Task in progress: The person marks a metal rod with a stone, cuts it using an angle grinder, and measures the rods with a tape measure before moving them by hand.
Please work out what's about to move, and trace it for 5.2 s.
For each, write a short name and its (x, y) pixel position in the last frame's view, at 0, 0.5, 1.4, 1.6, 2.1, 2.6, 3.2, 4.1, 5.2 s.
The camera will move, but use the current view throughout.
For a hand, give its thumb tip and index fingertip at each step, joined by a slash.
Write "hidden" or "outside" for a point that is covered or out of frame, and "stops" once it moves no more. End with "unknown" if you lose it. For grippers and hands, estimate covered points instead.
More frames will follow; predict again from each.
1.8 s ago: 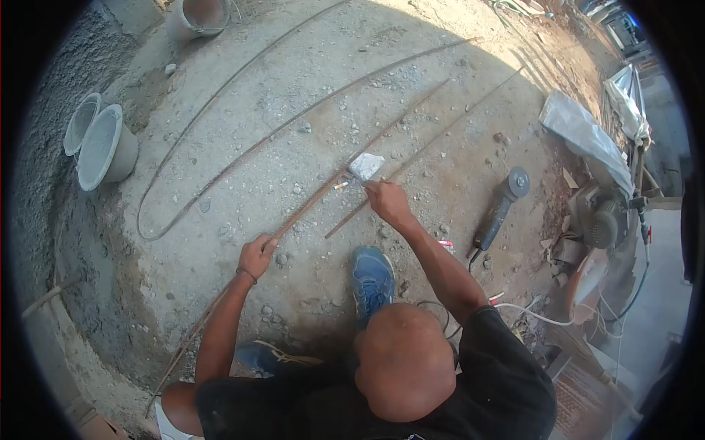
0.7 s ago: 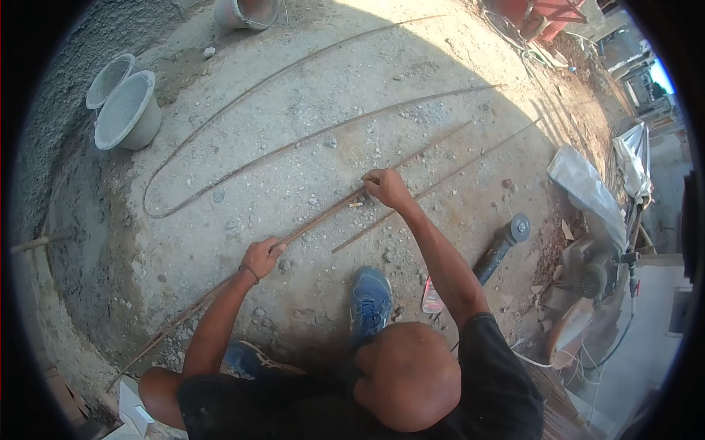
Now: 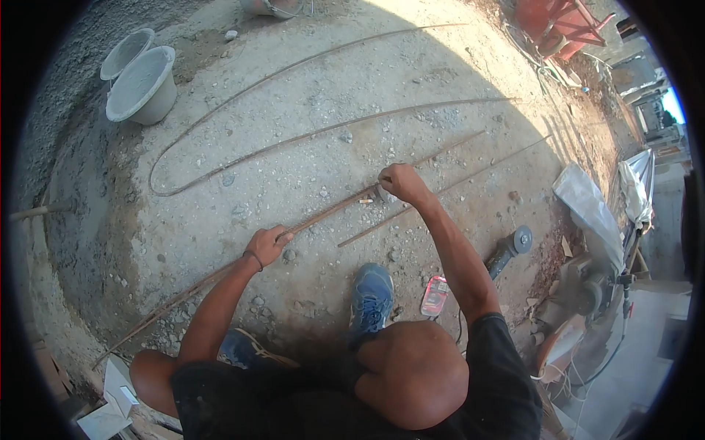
angle grinder: (506, 253) (506, 253) (508, 252) (507, 249) (464, 201) (461, 215) (484, 223) (478, 222) (414, 201)
long rusty metal rod: (251, 256) (250, 255) (279, 246) (265, 263) stops
left hand: (292, 235)/(283, 236) (292, 236)/(283, 236) (305, 241)/(294, 230) (311, 231)/(300, 208) (427, 276)/(424, 250) (403, 285)/(426, 280) (431, 280)/(427, 269) (430, 283)/(429, 260) (307, 223)/(294, 232)
right hand: (383, 184)/(387, 183) (397, 190)/(402, 189) (491, 262)/(492, 265) (490, 264)/(490, 262) (420, 226)/(437, 215) (435, 227)/(426, 213) (457, 232)/(456, 214) (449, 239)/(451, 225) (414, 225)/(419, 203)

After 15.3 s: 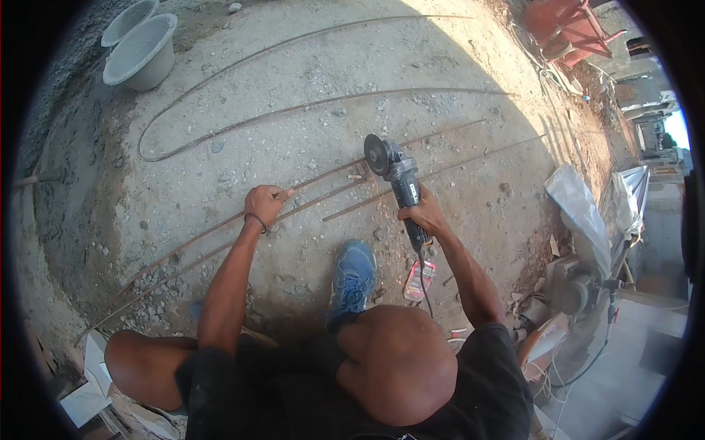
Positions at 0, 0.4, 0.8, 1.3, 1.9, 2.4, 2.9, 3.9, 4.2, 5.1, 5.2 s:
angle grinder: (403, 183) (403, 179) (404, 182) (404, 182) (403, 179) (403, 180) (416, 175) (471, 174) (485, 180) (494, 191) (494, 198)
long rusty metal rod: (264, 201) (264, 202) (264, 202) (264, 202) (263, 202) (264, 201) (264, 202) (313, 192) stops
left hand: (293, 192)/(278, 202) (293, 192)/(278, 203) (293, 192)/(279, 201) (293, 191)/(277, 202) (292, 191)/(276, 203) (294, 191)/(277, 201) (293, 192)/(281, 199) (431, 233)/(426, 219) (430, 231)/(422, 230) (435, 250)/(423, 227) (428, 259)/(421, 227)
right hand: (402, 213)/(407, 189) (401, 210)/(408, 186) (401, 212)/(408, 188) (401, 212)/(407, 189) (402, 210)/(408, 187) (402, 211)/(409, 189) (412, 212)/(413, 190) (454, 170)/(458, 170) (460, 179)/(466, 178) (445, 208)/(455, 199) (450, 212)/(460, 204)

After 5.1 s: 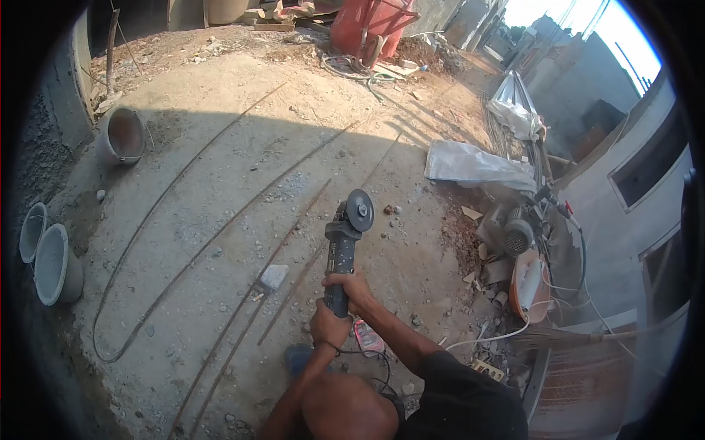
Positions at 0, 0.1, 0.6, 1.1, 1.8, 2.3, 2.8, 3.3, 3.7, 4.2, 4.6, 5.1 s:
angle grinder: (344, 247) (349, 251) (389, 250) (391, 258) (391, 258) (388, 252) (379, 262) stops
long rusty metal rod: (221, 335) (221, 335) (221, 335) (216, 339) (210, 349) (203, 350) (124, 330) (87, 308) (149, 362) (210, 393) stops
short rusty metal rod piece: hidden hidden hidden hidden hidden hidden hidden (230, 253) (279, 194) (244, 238) (235, 271) (196, 316)
left hand: (347, 315)/(325, 304) (348, 324)/(326, 304) (213, 332)/(208, 325) (221, 344)/(214, 334) (226, 348)/(217, 344) (219, 338)/(216, 344) (136, 315)/(139, 325) (90, 291)/(97, 308) (164, 322)/(164, 322) (219, 353)/(222, 348) (229, 354)/(227, 349) (231, 346)/(227, 337)
right hand: (326, 282)/(332, 267) (335, 280)/(341, 266) (382, 274)/(389, 269) (382, 277)/(391, 273) (383, 279)/(395, 272) (376, 269)/(393, 254) (243, 222)/(242, 217) (194, 258)/(196, 267) (219, 234)/(215, 218) (210, 271)/(196, 270) (200, 300)/(188, 298) (183, 322)/(164, 314)

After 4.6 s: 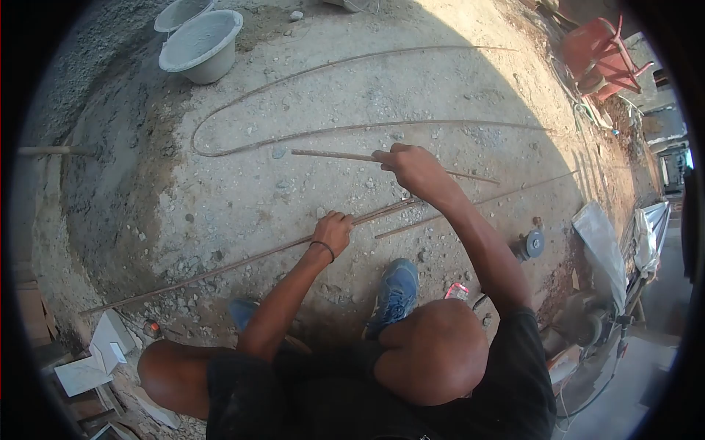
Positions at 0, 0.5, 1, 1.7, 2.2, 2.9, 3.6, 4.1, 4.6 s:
short rusty metal rod piece: (399, 163) (329, 172) stops
medium-length thin metal rod: (485, 200) (485, 200) (473, 209) (445, 212) (408, 208) (407, 190) (427, 184) (380, 194) (380, 194)
left hand: (348, 227)/(350, 221) (366, 224)/(369, 213) (339, 181)/(338, 171) (335, 168)/(334, 162) (377, 222)/(363, 221) (307, 210)/(301, 211) (294, 214)/(294, 206) (306, 178)/(304, 167) (87, 298)/(86, 291)
right hand: (391, 165)/(378, 155) (352, 170)/(339, 149) (468, 208)/(467, 218) (440, 212)/(437, 218) (393, 222)/(388, 229) (435, 213)/(430, 212) (509, 325)/(510, 325) (480, 255)/(485, 244) (345, 228)/(335, 210)

